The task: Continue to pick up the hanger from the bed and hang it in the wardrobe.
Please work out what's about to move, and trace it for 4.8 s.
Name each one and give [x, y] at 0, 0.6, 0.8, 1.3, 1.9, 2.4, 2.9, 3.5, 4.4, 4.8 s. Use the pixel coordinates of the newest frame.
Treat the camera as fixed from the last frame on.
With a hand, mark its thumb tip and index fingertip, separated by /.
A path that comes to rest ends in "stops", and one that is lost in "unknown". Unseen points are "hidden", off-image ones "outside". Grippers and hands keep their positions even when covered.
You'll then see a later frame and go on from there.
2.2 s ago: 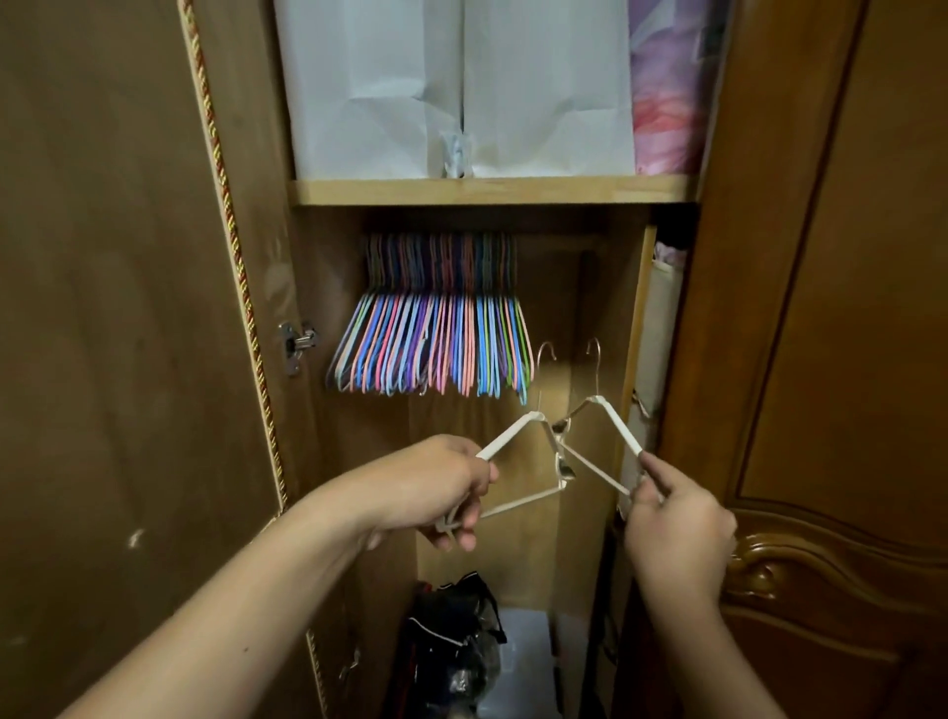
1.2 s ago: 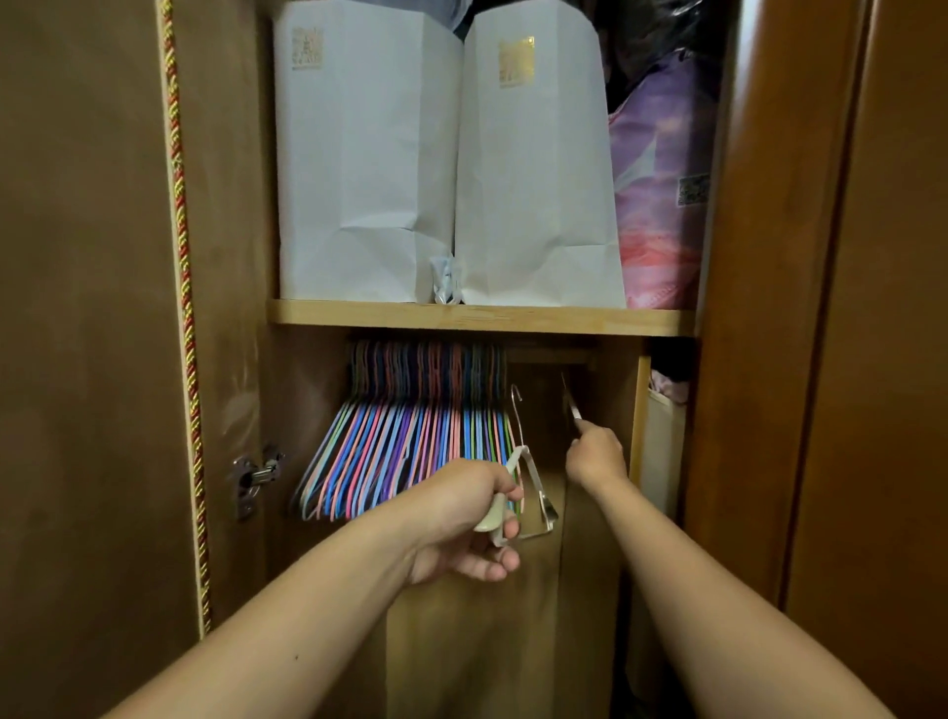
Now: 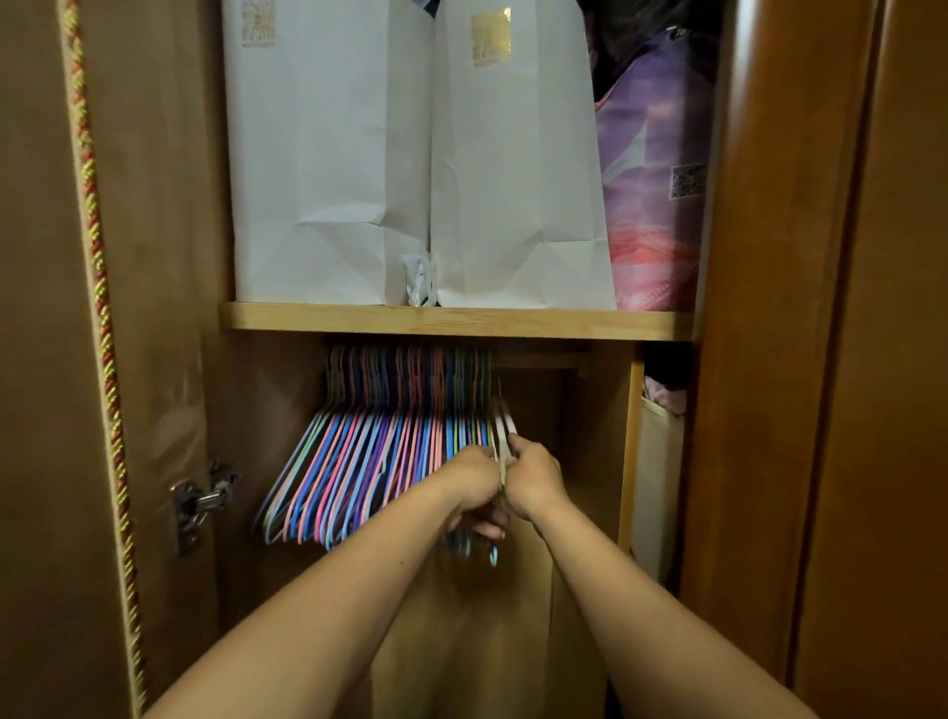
white plastic hanger: [510, 433] [510, 456] stops
left hand: [495, 472]/[503, 454] [290, 669]/[312, 681] outside unknown
right hand: [517, 462]/[512, 432] [323, 632]/[297, 626] outside unknown

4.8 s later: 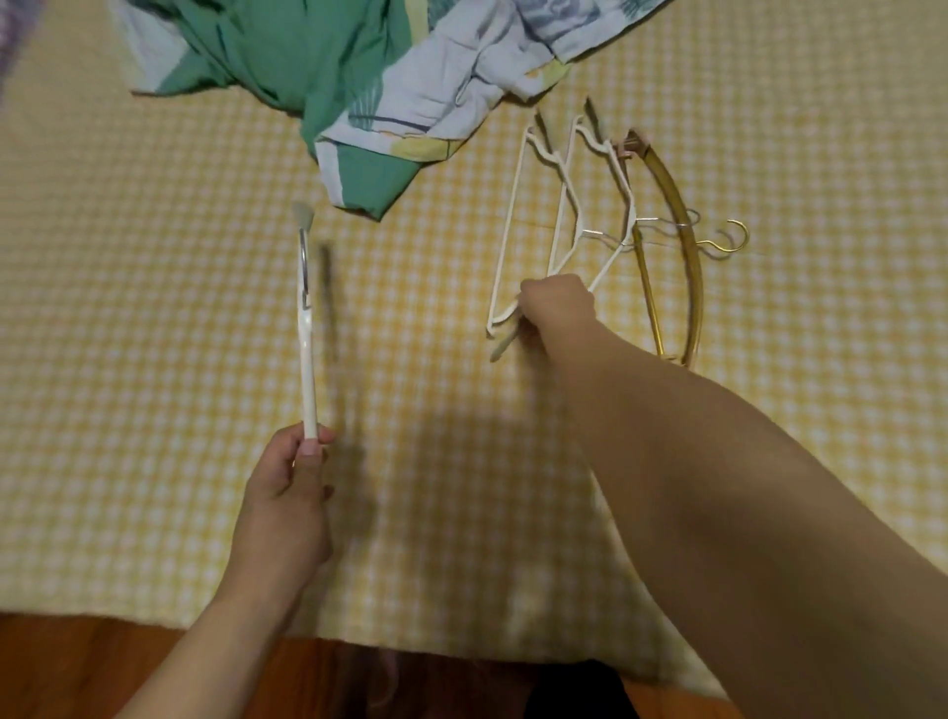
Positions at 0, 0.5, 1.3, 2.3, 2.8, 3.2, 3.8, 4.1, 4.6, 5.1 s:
white plastic hanger: [308, 356] [295, 369] outside hidden hidden hidden hidden hidden hidden hidden
white plastic hanger: [595, 222] [627, 405] hidden hidden hidden hidden hidden hidden hidden hidden
left hand: [307, 436]/[337, 435] [276, 482]/[321, 494] outside unknown
right hand: [531, 286]/[529, 303] [688, 518]/[679, 569] unknown

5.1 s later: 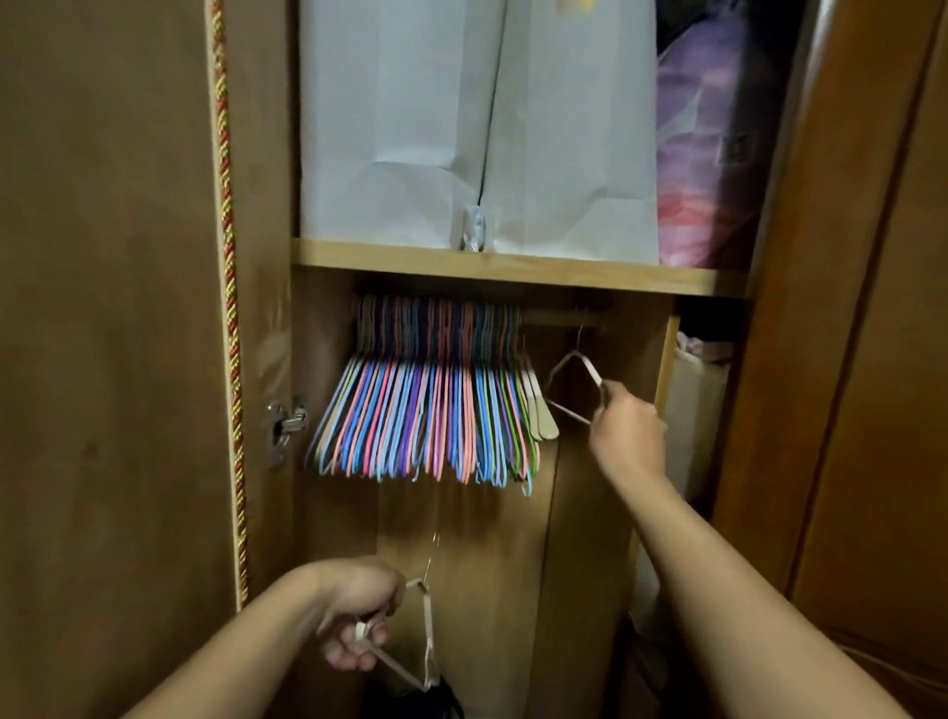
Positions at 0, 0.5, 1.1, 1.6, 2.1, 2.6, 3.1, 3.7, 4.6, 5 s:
white plastic hanger: [407, 630] [410, 602] [509, 647] [589, 620] [604, 493] [578, 361] [554, 375] [560, 406] hidden hidden
white plastic hanger: [578, 390] [545, 384] [553, 403] [553, 403] [553, 403] [544, 367] [542, 377] [546, 408] hidden hidden
left hand: [387, 603]/[381, 636] [388, 580]/[383, 614] [522, 651]/[538, 670] [639, 642]/[657, 662] [618, 507]/[637, 528] [563, 427]/[556, 371] [532, 427]/[545, 386] [340, 595]/[341, 584] unknown
right hand: [606, 405]/[608, 379] [551, 397]/[547, 377] [541, 585]/[534, 621] [660, 685]/[640, 634] [633, 545]/[630, 504] [594, 376]/[588, 356] [549, 388]/[556, 374] [384, 551]/[370, 563] unknown

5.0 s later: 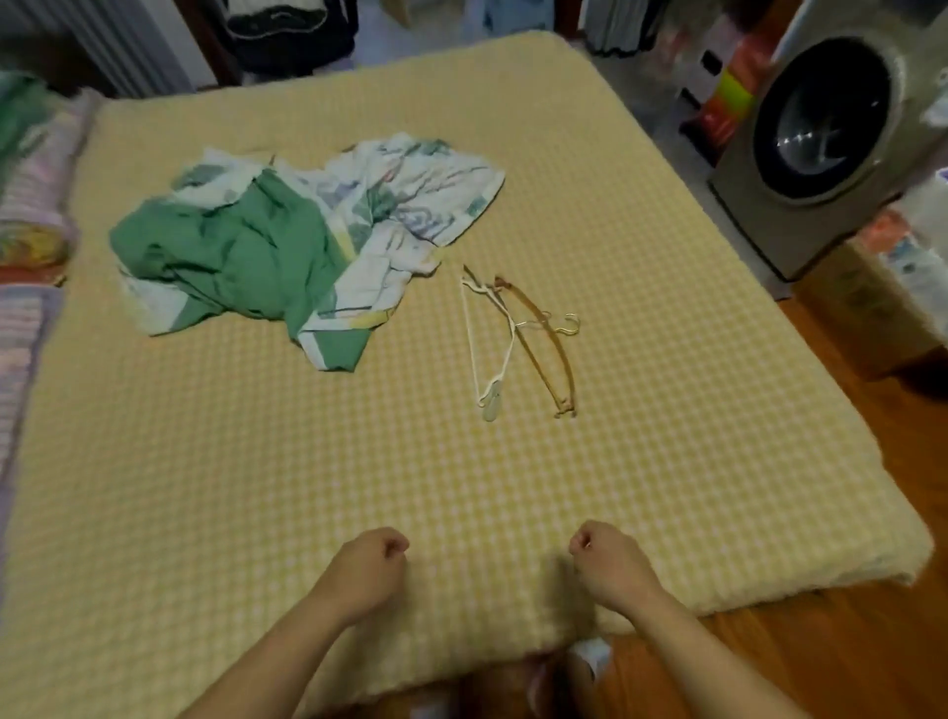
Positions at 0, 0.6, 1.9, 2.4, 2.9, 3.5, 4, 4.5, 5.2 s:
white plastic hanger: [490, 341] [487, 342] [453, 418] [415, 429] [480, 435] outside hidden hidden hidden
gold metal hanger: [541, 345] [541, 345] [541, 345] [538, 343] [588, 344] [918, 567] hidden hidden hidden
left hand: [399, 555]/[410, 548] [419, 531]/[411, 509] [464, 455]/[465, 455] [419, 484]/[427, 474] [438, 503]/[444, 511] [581, 616]/[553, 602] outside unknown
right hand: [579, 541]/[574, 556] [500, 375]/[504, 381] [512, 473]/[498, 472] [565, 388]/[578, 379] [621, 409]/[629, 374] outside/[907, 717] unknown

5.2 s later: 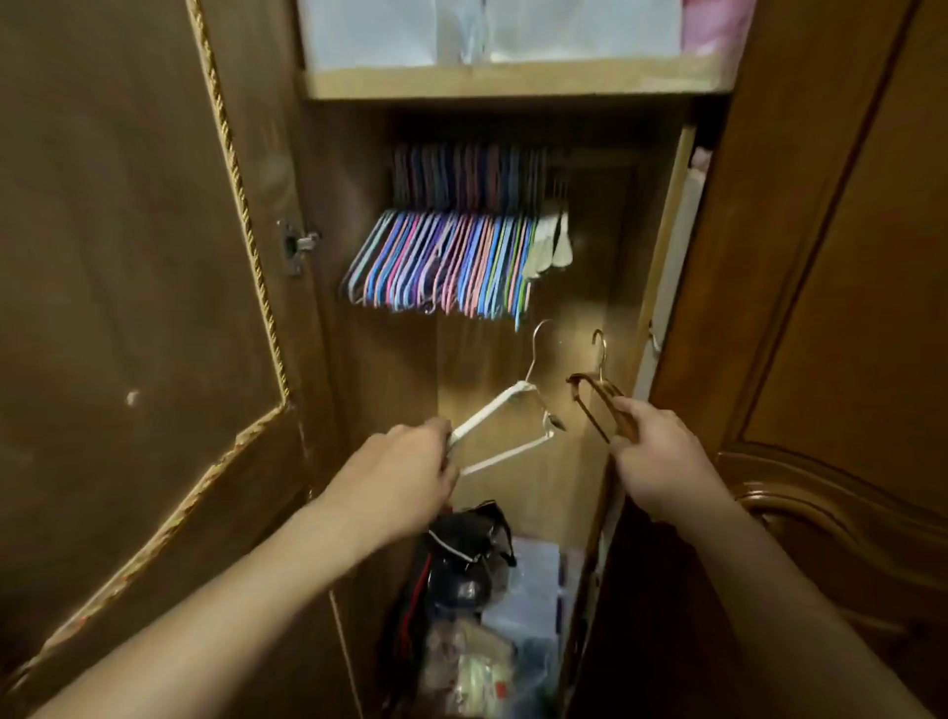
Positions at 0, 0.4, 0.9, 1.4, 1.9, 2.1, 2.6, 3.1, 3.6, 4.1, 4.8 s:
white plastic hanger: [538, 245] [538, 245] [538, 245] [538, 245] [538, 245] [538, 245] [538, 245] [538, 245] [538, 245] [547, 221] [552, 230]
white plastic hanger: [544, 243] [544, 243] [544, 243] [544, 243] [544, 243] [544, 243] [544, 243] [544, 243] [544, 243] [555, 220] [576, 235]
white plastic hanger: [563, 240] [563, 240] [563, 240] [563, 240] [563, 240] [563, 240] [563, 240] [519, 204] [450, 135] stops
white plastic hanger: [550, 242] [550, 242] [550, 242] [550, 242] [550, 242] [550, 242] [550, 242] [550, 242] [550, 242] [559, 217] [574, 235]
white plastic hanger: [507, 428] [552, 313] [576, 264] [561, 197] [570, 213] [570, 224] [581, 237] [532, 194] [465, 135] stops
gold metal hanger: [600, 409] [613, 294] [624, 243] [609, 240] [601, 227] [595, 219] [606, 184] [614, 216] [637, 205] [632, 231] [632, 231]
left hand: [458, 456]/[453, 452] [507, 284]/[500, 311] [555, 248]/[547, 259] [580, 208]/[564, 186] [584, 234]/[575, 196] [567, 238]/[576, 220] [511, 238]/[524, 234] [466, 218]/[477, 226] [466, 238]/[476, 247] [463, 241]/[473, 251] [465, 268]/[471, 251]
right hand: [618, 435]/[614, 387] [635, 321]/[640, 282] [627, 284]/[642, 240] [621, 267]/[631, 235] [614, 251]/[621, 223] [602, 250]/[611, 223] [609, 210]/[607, 203] [569, 253]/[572, 215] [582, 240]/[597, 217] [556, 254]/[559, 224] [525, 266]/[537, 217]

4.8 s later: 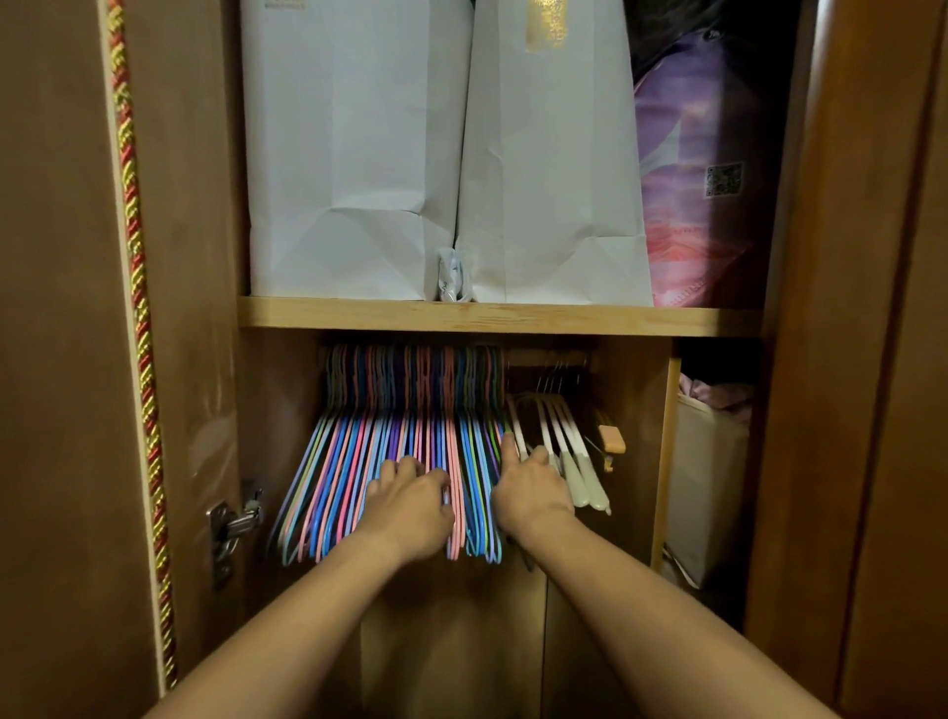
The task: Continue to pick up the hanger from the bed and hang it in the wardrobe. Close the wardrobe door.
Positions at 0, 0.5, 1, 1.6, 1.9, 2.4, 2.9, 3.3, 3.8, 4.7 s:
white plastic hanger: [518, 430] [553, 431] [547, 438] [547, 438] [547, 438] [547, 438] [547, 438] [547, 438] [547, 438] hidden
white plastic hanger: [569, 452] [576, 434] [574, 440] [574, 440] [574, 440] [574, 440] [574, 440] [574, 440] [574, 440] hidden
bunch of colorful hangers: [397, 467] [405, 466] [402, 465] [417, 471] [417, 466] [422, 468] [436, 475] [523, 535] stops
wooden wardrobe door: [104, 385] [104, 385] [104, 385] [104, 385] [104, 385] [104, 385] [104, 385] [104, 385] hidden [636, 685]
left hand: [449, 501]/[448, 473] [451, 510]/[438, 483] [478, 529]/[459, 508] [439, 502]/[392, 450] [465, 501]/[442, 452] [434, 482]/[404, 451] [401, 537]/[368, 487] outside/[359, 645] unknown
right hand: [510, 483]/[514, 426] [563, 482]/[548, 432] [498, 501]/[502, 469] [526, 498]/[533, 466] [531, 511]/[530, 470] [530, 506]/[529, 474] [544, 532]/[547, 491] [639, 666]/[598, 597] outside outside/[920, 630]

